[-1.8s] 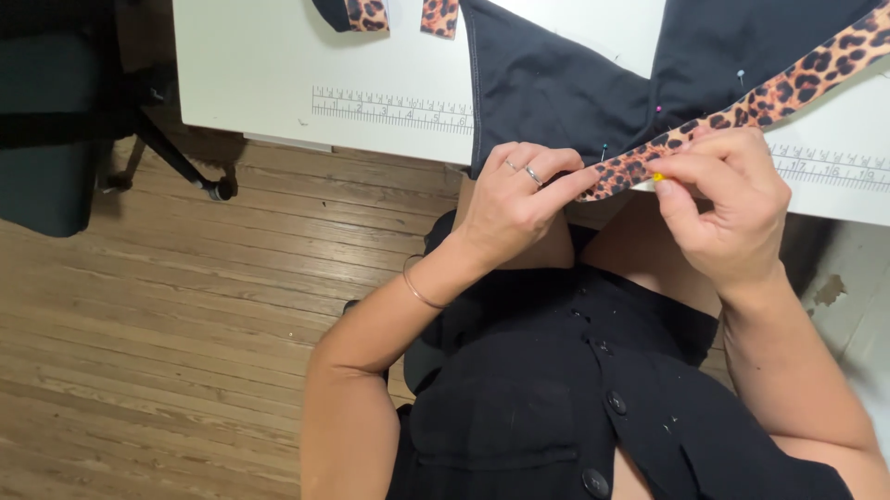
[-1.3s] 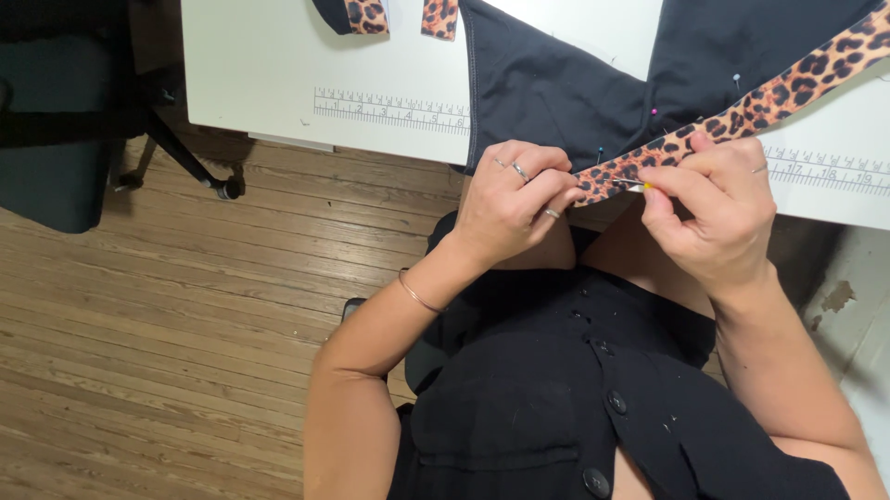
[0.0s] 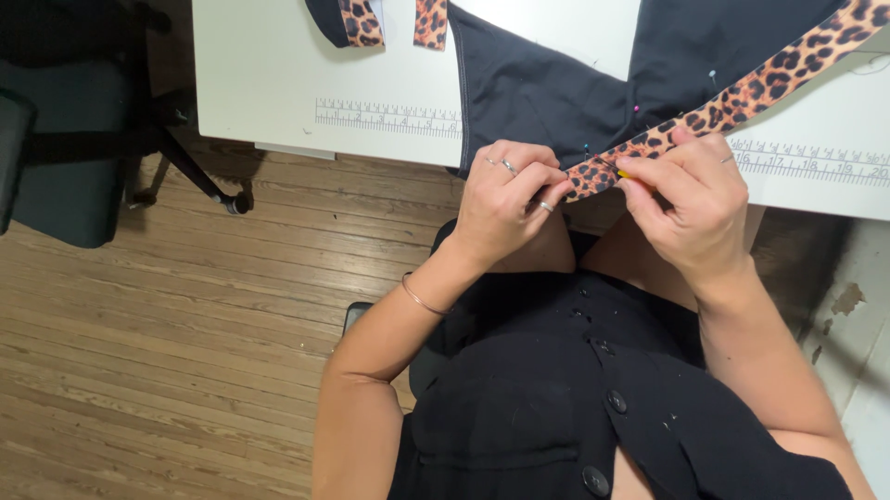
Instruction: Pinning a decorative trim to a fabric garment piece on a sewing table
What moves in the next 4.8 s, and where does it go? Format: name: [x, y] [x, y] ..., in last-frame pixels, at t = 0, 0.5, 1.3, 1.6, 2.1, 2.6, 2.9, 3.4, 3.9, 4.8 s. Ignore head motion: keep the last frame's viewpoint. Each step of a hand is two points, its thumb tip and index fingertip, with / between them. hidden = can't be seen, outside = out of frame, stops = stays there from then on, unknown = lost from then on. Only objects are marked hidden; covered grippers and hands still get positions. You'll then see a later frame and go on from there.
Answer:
black bikini top with leopard-print trim: [636, 114] [640, 113] [637, 116] [621, 117] [621, 118] [624, 114] [623, 111] [627, 109] [625, 109] [629, 95]
yellow seam ripper: [624, 174] [687, 139] [664, 139] [663, 135] [637, 202] [639, 202] [627, 193] [624, 189] [636, 170] [653, 129]
left hand: [567, 175]/[556, 182] [583, 176]/[580, 153] [596, 181]/[612, 183] [532, 193]/[556, 185] [545, 149]/[558, 161] [550, 151]/[561, 165] [557, 159]/[570, 172] [556, 173]/[550, 143] [593, 176]/[589, 163] [575, 215]/[582, 175]
right hand: [627, 163]/[624, 163] [693, 141]/[691, 133] [660, 137]/[657, 116] [658, 140]/[657, 121] [618, 186]/[608, 184] [619, 182]/[606, 181] [609, 173]/[601, 169] [597, 169]/[597, 162] [633, 161]/[627, 154] [661, 120]/[646, 120]

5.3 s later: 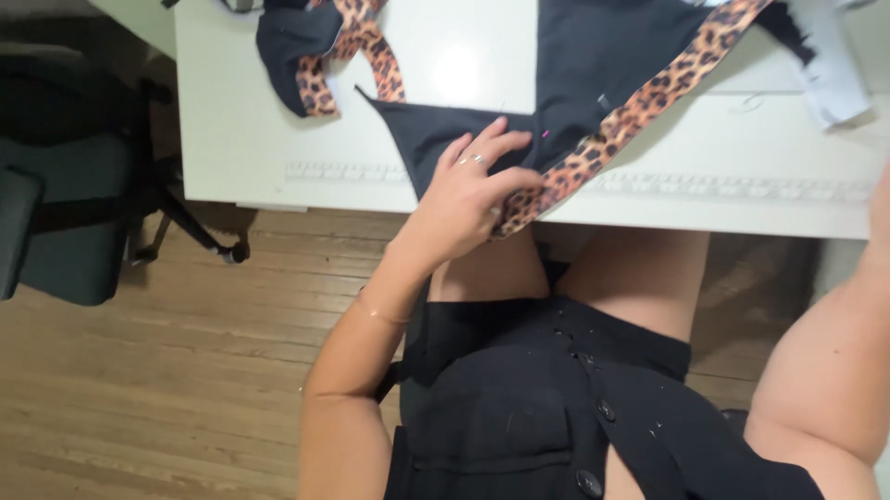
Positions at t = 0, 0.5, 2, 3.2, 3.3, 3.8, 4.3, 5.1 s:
black bikini top with leopard-print trim: [545, 136] [558, 131] [572, 140] [584, 143] [580, 142] [619, 134] [644, 105] [646, 82]
yellow seam ripper: [729, 88] outside hidden hidden hidden hidden hidden hidden
left hand: [507, 192]/[536, 184] [570, 211]/[566, 149] outside [636, 74]/[664, 66] [632, 62]/[663, 68] [653, 30]/outside [670, 71]/[686, 12] [664, 48]/outside

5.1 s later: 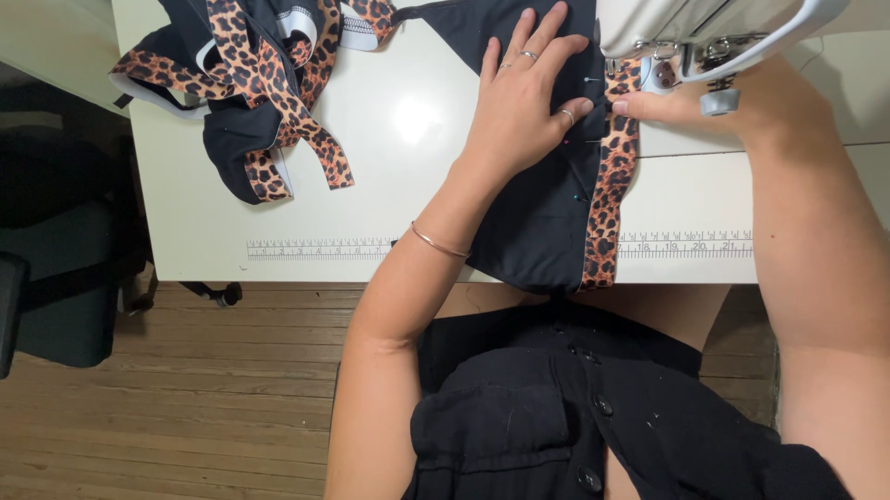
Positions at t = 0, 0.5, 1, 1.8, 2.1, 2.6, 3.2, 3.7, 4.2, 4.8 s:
black bikini top with leopard-print trim: [567, 144] [571, 145] [572, 153] [583, 167] [585, 164] [585, 154] [583, 159] [583, 163] [584, 163] [584, 170]
left hand: [581, 110]/[582, 49] [585, 110]/[584, 48] [573, 167]/[590, 134] [560, 175]/[603, 146] [588, 156]/[603, 102] [585, 155]/[607, 107] [558, 151]/[600, 124] [604, 201]/[607, 134] [600, 205]/[600, 141] [577, 191]/[599, 143]
right hand: [617, 105]/[644, 24] [619, 104]/[632, 52] [610, 261]/[582, 250] [637, 293]/[605, 296] [635, 294]/[600, 291] [627, 295]/[591, 264] [608, 308]/[594, 303] [598, 319]/[592, 303] [616, 324]/[605, 304] [601, 306]/[580, 302]

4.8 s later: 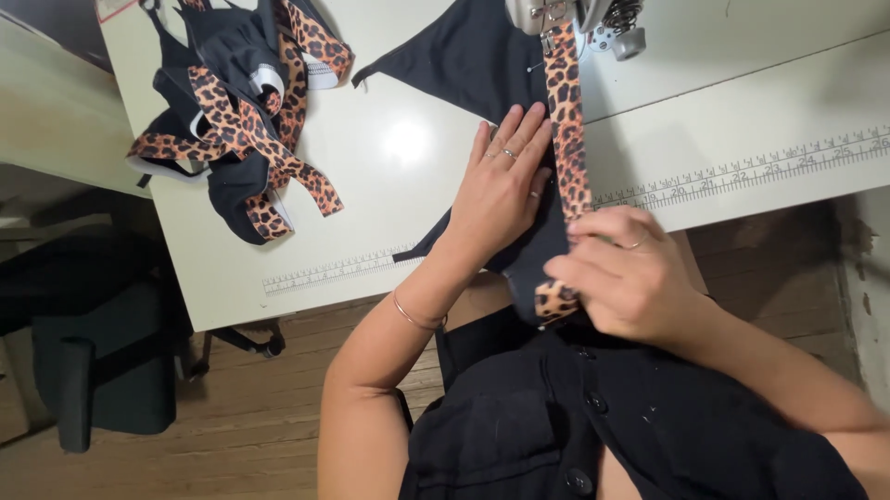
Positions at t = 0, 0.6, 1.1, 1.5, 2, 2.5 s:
left hand: [544, 171]/[551, 121] [543, 168]/[571, 133] [529, 175]/[562, 131] [542, 174]/[560, 136] [546, 188]/[566, 154] [518, 135]/[518, 132]
right hand: [568, 267]/[548, 267] [587, 286]/[576, 280] [622, 210]/[557, 195] [550, 256]/[559, 216] [619, 133]/[574, 128] [563, 156]/[556, 144]

